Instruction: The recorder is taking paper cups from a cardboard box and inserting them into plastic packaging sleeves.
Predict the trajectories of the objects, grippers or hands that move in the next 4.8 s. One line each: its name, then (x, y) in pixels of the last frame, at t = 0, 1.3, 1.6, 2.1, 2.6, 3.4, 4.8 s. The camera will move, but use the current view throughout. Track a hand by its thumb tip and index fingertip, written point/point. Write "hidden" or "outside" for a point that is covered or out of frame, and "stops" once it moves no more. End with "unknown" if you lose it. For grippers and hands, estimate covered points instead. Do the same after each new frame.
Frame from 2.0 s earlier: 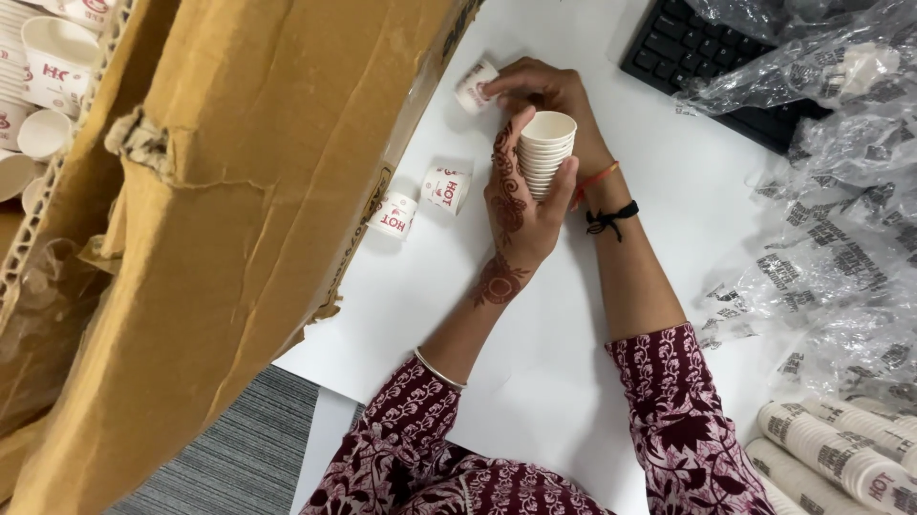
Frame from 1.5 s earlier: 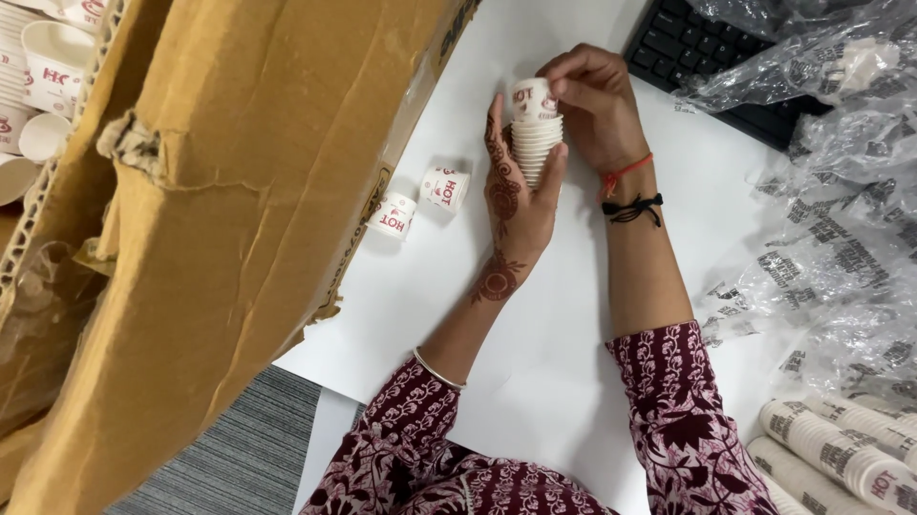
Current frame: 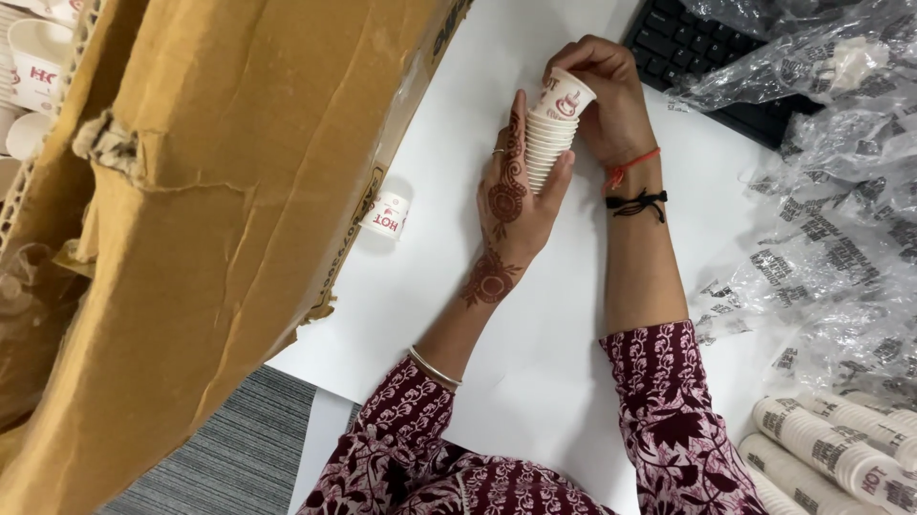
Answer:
stack of paper cups: (546, 154) (592, 211) (588, 204) (585, 200) (550, 157) (553, 177) (556, 174)
white printed paper cup: (385, 216) (399, 218) (395, 195) (451, 146) (586, 49) hidden hidden
white printed paper cup: (854, 64) (854, 64) (854, 64) (854, 64) (854, 64) (854, 64) (750, 80)
left hand: (572, 153)/(517, 91) (616, 232)/(572, 195) (609, 227)/(566, 187) (606, 229)/(561, 183) (536, 131)/(539, 88) (546, 121)/(577, 117) (551, 124)/(581, 105)
right hand: (559, 70)/(560, 73) (412, 247)/(385, 210) (411, 217)/(388, 173) (439, 146)/(423, 133) (601, 29)/(593, 11) (586, 82)/(564, 79) (741, 95)/(812, 56)

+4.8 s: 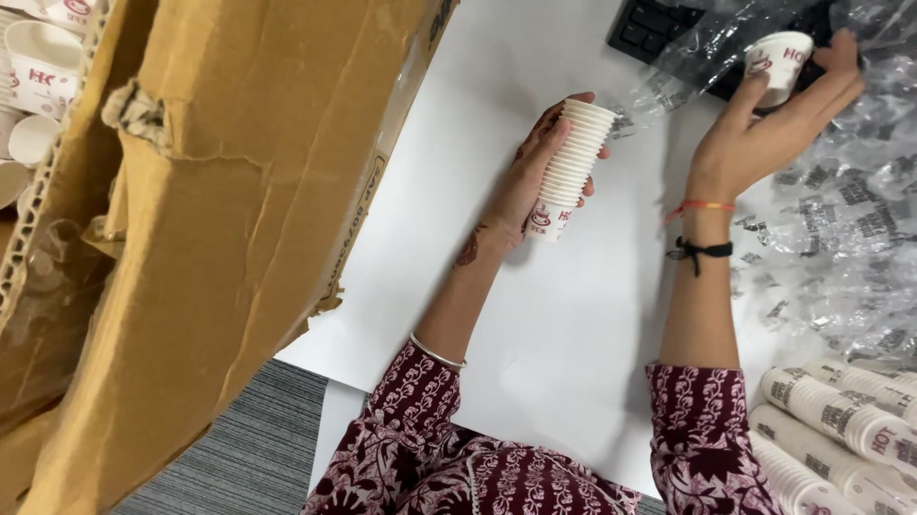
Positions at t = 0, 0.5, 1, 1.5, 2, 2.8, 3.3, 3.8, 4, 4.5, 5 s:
stack of paper cups: (569, 169) (591, 200) (598, 192) (576, 162) (598, 151) (674, 136) (709, 135) (696, 139) (699, 144) (691, 143) (690, 142)
white printed paper cup: (775, 66) (686, 132) hidden hidden hidden hidden hidden hidden hidden hidden hidden
clear printed plastic sleeve: (685, 69) (685, 69) (685, 69) (685, 69) (685, 69) (716, 48) (544, 121) (535, 124) (543, 121) (520, 107) (553, 103)
left hand: (564, 118)/(592, 96) (617, 170)/(636, 145) (613, 170)/(623, 147) (571, 123)/(583, 86) (538, 139)/(581, 91) (603, 159)/(609, 131) (458, 115)/(468, 103) (592, 181)/(567, 94) (598, 162)/(565, 93) (596, 162)/(575, 123) (597, 211)/(615, 131)
right hand: (759, 80)/(836, 36) (675, 153)/(711, 121) (673, 170)/(654, 141) (576, 190)/(653, 120) (565, 172)/(656, 124) (649, 144)/(749, 88) (762, 133)/(706, 97) (750, 134)/(696, 102) (747, 133)/(704, 103) (734, 131)/(697, 101) (730, 130)/(692, 100)

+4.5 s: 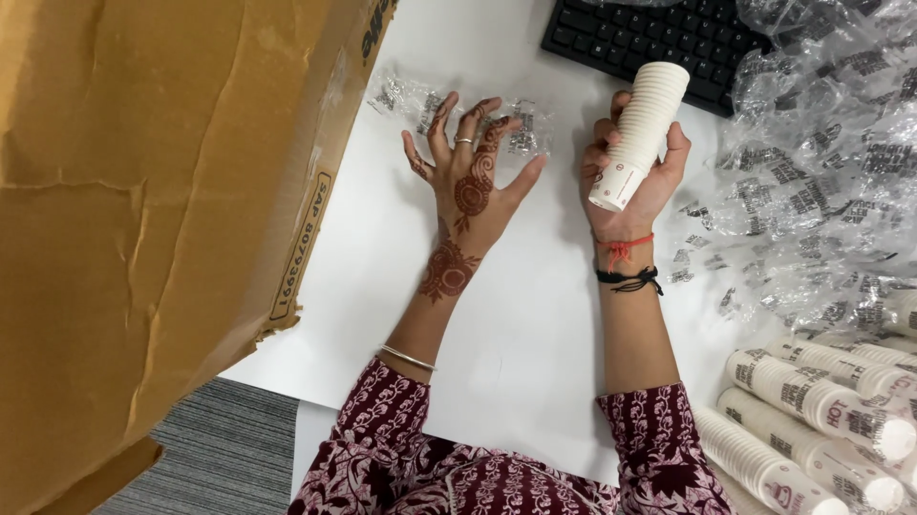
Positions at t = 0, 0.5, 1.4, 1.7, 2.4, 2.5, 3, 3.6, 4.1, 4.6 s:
stack of paper cups: (638, 136) (636, 135) (635, 142) (632, 140) (633, 146) (634, 146) (632, 146) (624, 140) (584, 146) (503, 131)
clear printed plastic sleeve: (461, 114) (494, 108) (465, 94) (467, 93) (454, 110) (451, 108) (460, 108) (464, 85) (461, 99) (436, 118)
left hand: (545, 162)/(521, 125) (554, 210)/(560, 130) (515, 167)/(514, 140) (522, 153)/(516, 152) (491, 146)/(500, 148) (486, 147)/(498, 141) (476, 153)/(491, 142) (502, 153)/(502, 116) (503, 169)/(510, 104) (504, 165)/(505, 103)
right hand: (677, 121)/(638, 94) (674, 120)/(634, 94) (663, 131)/(701, 110) (660, 129)/(699, 110) (666, 130)/(694, 112) (666, 131)/(694, 113) (663, 132)/(691, 114) (666, 131)/(682, 126) (605, 161)/(630, 156) (533, 171)/(530, 150)

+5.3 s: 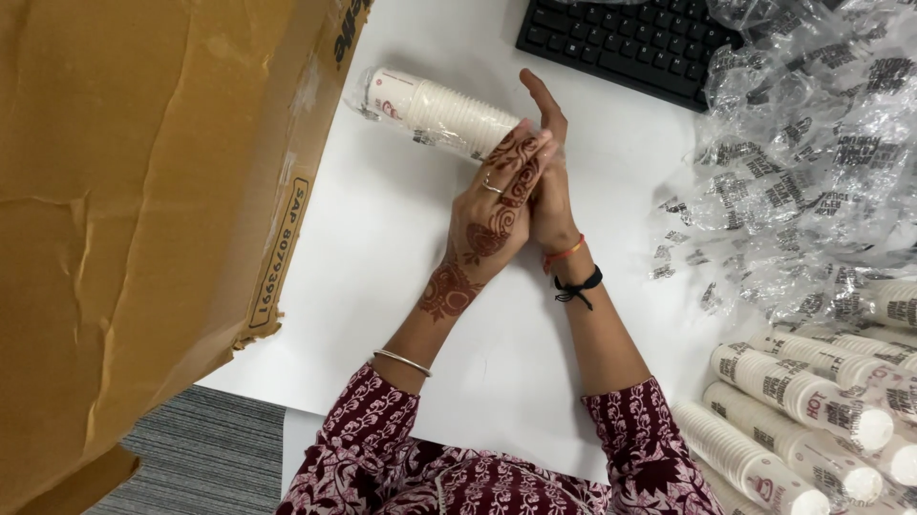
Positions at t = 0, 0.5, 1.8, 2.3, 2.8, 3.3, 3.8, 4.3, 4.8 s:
stack of paper cups: (447, 114) (440, 110) (542, 338) (534, 364) (538, 385) (537, 375) (545, 373) (564, 376) (573, 377)
clear printed plastic sleeve: (447, 117) (443, 114) (545, 339) (535, 363) (543, 385) (537, 375) (543, 369) (564, 376) (573, 377)
left hand: (525, 179)/(553, 140) (526, 191)/(551, 155) (557, 370)/(547, 283) (517, 363)/(525, 346) (546, 418)/(544, 375) (539, 411)/(538, 394) (562, 423)/(553, 400) (571, 400)/(563, 387) (582, 422)/(573, 394)
right hand: (537, 151)/(524, 82) (520, 164)/(517, 133) (577, 326)/(568, 318) (573, 372)/(553, 373) (566, 411)/(561, 413) (557, 409)/(545, 399) (563, 410)/(559, 411) (584, 406)/(586, 417) (588, 414)/(592, 418)

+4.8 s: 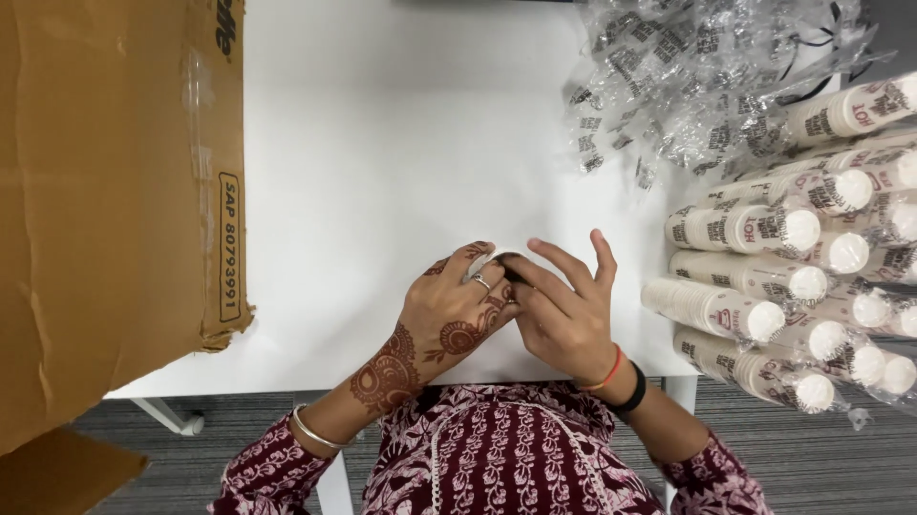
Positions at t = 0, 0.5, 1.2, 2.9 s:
stack of paper cups: (497, 266) (588, 291) (713, 359) hidden
clear printed plastic sleeve: (497, 266) (588, 291) (712, 361) hidden
cardboard box of cups: (112, 193) (112, 193) (112, 193) outside
left hand: (516, 303)/(501, 281) (541, 241)/(538, 224) (688, 350)/(695, 323) outside
right hand: (522, 296)/(521, 295) (606, 351)/(712, 316) (666, 359)/(733, 377) unknown

